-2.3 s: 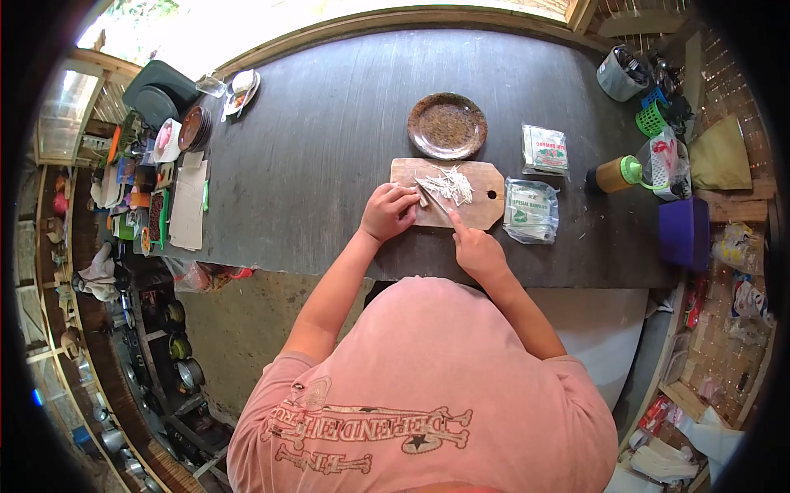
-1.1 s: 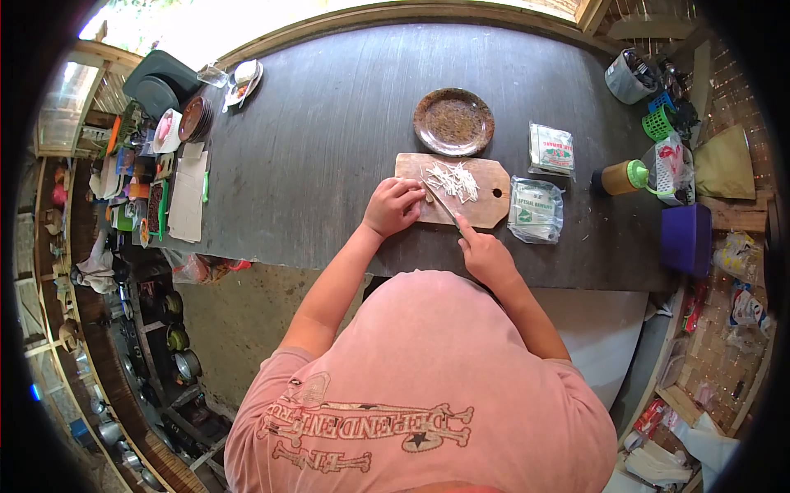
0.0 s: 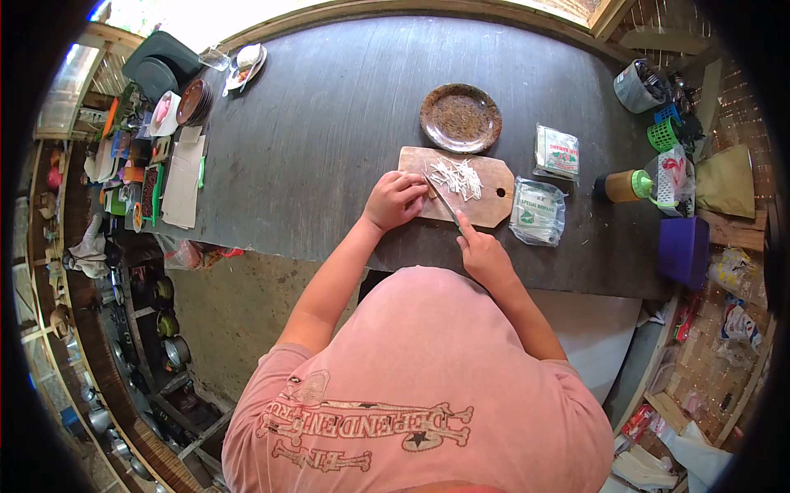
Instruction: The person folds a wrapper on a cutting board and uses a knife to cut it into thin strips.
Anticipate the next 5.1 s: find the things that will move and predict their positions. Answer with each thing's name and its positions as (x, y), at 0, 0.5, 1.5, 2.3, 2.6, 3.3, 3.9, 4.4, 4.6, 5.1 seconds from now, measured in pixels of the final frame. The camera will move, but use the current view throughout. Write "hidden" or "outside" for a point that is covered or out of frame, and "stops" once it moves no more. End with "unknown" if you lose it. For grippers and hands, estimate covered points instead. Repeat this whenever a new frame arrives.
knife with green handle: (446, 203) (445, 204) (443, 204) (453, 215) (451, 211) (462, 213) (456, 210) (453, 203) (457, 206) (449, 205)

